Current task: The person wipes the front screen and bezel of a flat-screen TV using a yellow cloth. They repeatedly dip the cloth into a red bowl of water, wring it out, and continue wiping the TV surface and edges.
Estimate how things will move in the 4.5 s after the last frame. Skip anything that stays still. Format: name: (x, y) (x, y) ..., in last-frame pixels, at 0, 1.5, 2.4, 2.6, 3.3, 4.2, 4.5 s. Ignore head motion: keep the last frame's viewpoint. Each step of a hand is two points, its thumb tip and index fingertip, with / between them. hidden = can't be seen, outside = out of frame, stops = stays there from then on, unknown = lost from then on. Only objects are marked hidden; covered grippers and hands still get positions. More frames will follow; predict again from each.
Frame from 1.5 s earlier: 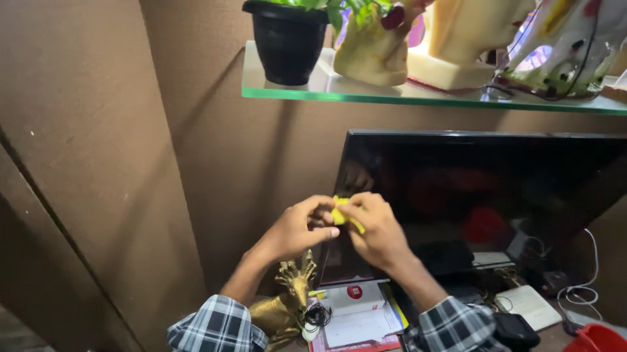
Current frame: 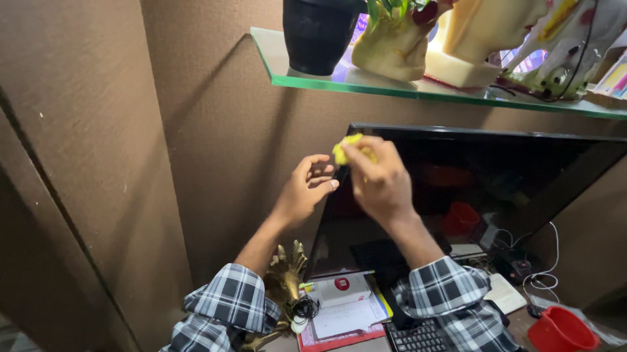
yellow cloth: (347, 151) (343, 188) (373, 143) (362, 187) (429, 155) (454, 164) (370, 151)
left hand: (335, 185)/(328, 160) (330, 188)/(335, 179) (349, 167)/(347, 154) (351, 167)/(350, 155) (345, 163)/(341, 154) (351, 164)/(345, 154) (348, 167)/(347, 155)
right hand: (355, 163)/(344, 146) (345, 202)/(336, 180) (379, 160)/(368, 145) (367, 196)/(357, 187) (425, 149)/(432, 137) (456, 148)/(467, 142) (369, 161)/(372, 146)

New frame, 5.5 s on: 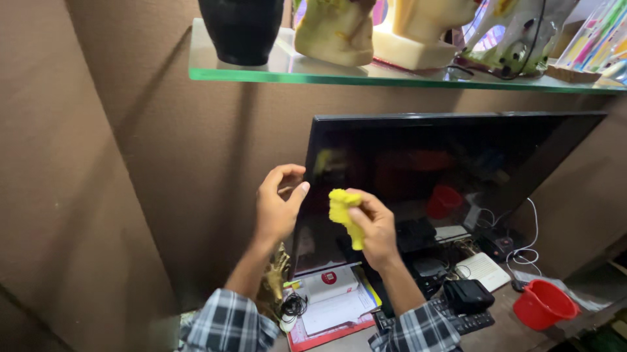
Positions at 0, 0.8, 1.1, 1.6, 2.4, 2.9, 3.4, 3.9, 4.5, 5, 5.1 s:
yellow cloth: (346, 214) (380, 238) (442, 231) (495, 262) (552, 302) (567, 312) (521, 308) (558, 297) (556, 294) (544, 300) (545, 298)
left hand: (307, 185)/(302, 171) (373, 223)/(373, 227) (444, 228)/(432, 215) (496, 254)/(489, 236) (553, 299)/(545, 282) (555, 308)/(550, 302) (558, 311)/(551, 308) (556, 298)/(554, 291) (553, 293)/(549, 293) (539, 302)/(538, 303) (539, 299)/(539, 301)
right hand: (351, 207)/(347, 191) (384, 244)/(389, 214) (447, 235)/(450, 212) (500, 265)/(494, 255) (556, 309)/(549, 297) (569, 312)/(566, 301) (526, 307)/(523, 306) (563, 301)/(551, 293) (559, 296)/(549, 282) (555, 301)/(544, 291) (556, 297)/(547, 287)

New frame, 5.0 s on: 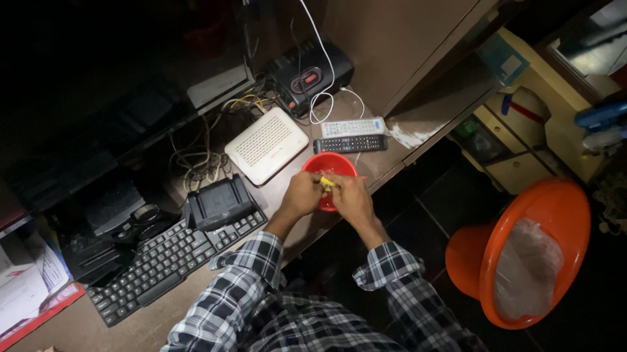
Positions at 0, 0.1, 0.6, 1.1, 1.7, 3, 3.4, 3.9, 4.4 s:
yellow cloth: (327, 183) (326, 182) (334, 188) hidden hidden hidden (332, 168) (277, 187) (39, 345)
left hand: (322, 185)/(326, 185) (323, 183)/(326, 181) (330, 179)/(324, 170) (337, 184)/(328, 164) (337, 187)/(328, 165) (334, 183)/(324, 160) (332, 183)/(318, 153) (264, 204)/(259, 176) outside/(13, 329)
right hand: (334, 185)/(325, 173) (332, 183)/(323, 170) (331, 185)/(330, 178) (328, 185)/(332, 181) (324, 185)/(330, 184) (326, 173)/(330, 181) (320, 169)/(324, 163) (278, 194)/(283, 174) outside/(51, 323)

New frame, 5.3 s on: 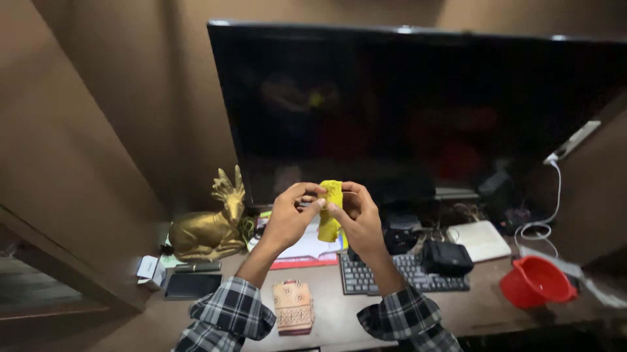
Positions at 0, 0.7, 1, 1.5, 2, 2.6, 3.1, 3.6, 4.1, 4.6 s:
yellow cloth: (330, 209) (331, 134) (308, 77) (223, 17) (406, 31) (436, 24) (505, 57) (313, 34) (206, 42) (203, 67)
left hand: (322, 203)/(323, 192) (274, 99)/(269, 76) (222, 42)/(217, 16) (239, 62)/(237, 41) (233, 52)/(225, 25) (343, 32)/(346, 2) (340, 39)/(345, 9) (256, 25)/outside (206, 72)/(206, 46) (212, 96)/(213, 79)
right hand: (330, 205)/(338, 186) (329, 127)/(347, 99) (306, 72)/(326, 39) (219, 33)/(210, 8) (407, 34)/(420, 10) (434, 29)/(431, 9) (509, 43)/(527, 24) (309, 20)/outside (222, 62)/(200, 48) (214, 80)/(196, 70)

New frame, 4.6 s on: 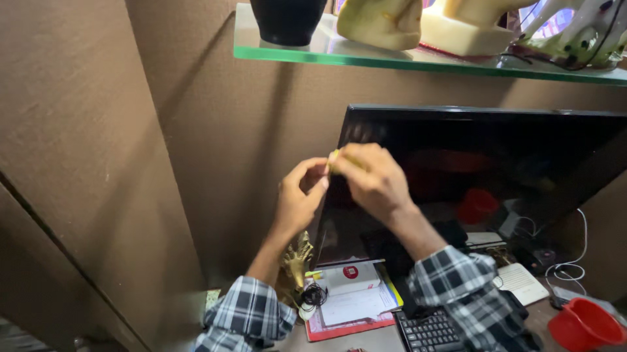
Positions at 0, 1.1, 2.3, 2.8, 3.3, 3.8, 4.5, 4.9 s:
yellow cloth: (338, 157) (336, 167) (352, 242) (439, 147) (371, 148) (432, 159) (396, 176) (464, 168)
left hand: (326, 180)/(326, 163) (327, 181)/(329, 165) (346, 240)/(346, 225) (336, 172)/(333, 151) (340, 174)/(337, 155) (337, 173)/(335, 157) (341, 174)/(338, 159) (341, 177)/(337, 166)
right hand: (346, 169)/(334, 162) (339, 181)/(331, 173) (355, 244)/(356, 219) (425, 156)/(451, 137) (370, 155)/(377, 138) (423, 163)/(437, 156) (397, 185)/(401, 180) (466, 153)/(477, 154)

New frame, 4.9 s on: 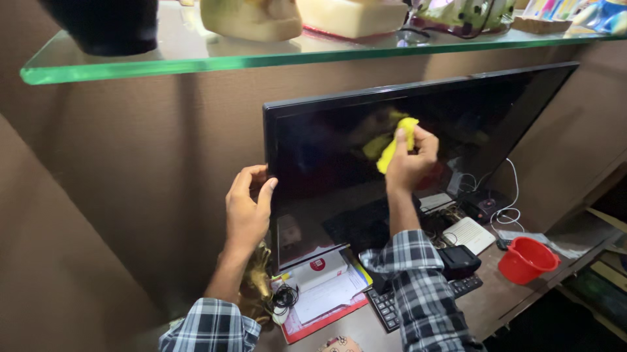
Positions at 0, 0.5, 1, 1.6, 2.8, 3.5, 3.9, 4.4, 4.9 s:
yellow cloth: (398, 143) (302, 120) (280, 171) (379, 134) (255, 193) (267, 214) (265, 182) (263, 233) (265, 273)
left hand: (273, 181)/(267, 170) (272, 179)/(267, 170) (269, 182)/(266, 169) (267, 183)/(263, 170) (267, 219)/(255, 203) (279, 239)/(254, 207) (267, 209)/(253, 174) (262, 253)/(257, 227) (271, 286)/(264, 268)
right hand: (397, 127)/(407, 126) (307, 133)/(304, 120) (287, 176)/(283, 169) (379, 135)/(381, 125) (278, 214)/(255, 208) (287, 235)/(265, 230) (286, 208)/(260, 202) (286, 251)/(263, 249) (288, 289)/(269, 284)

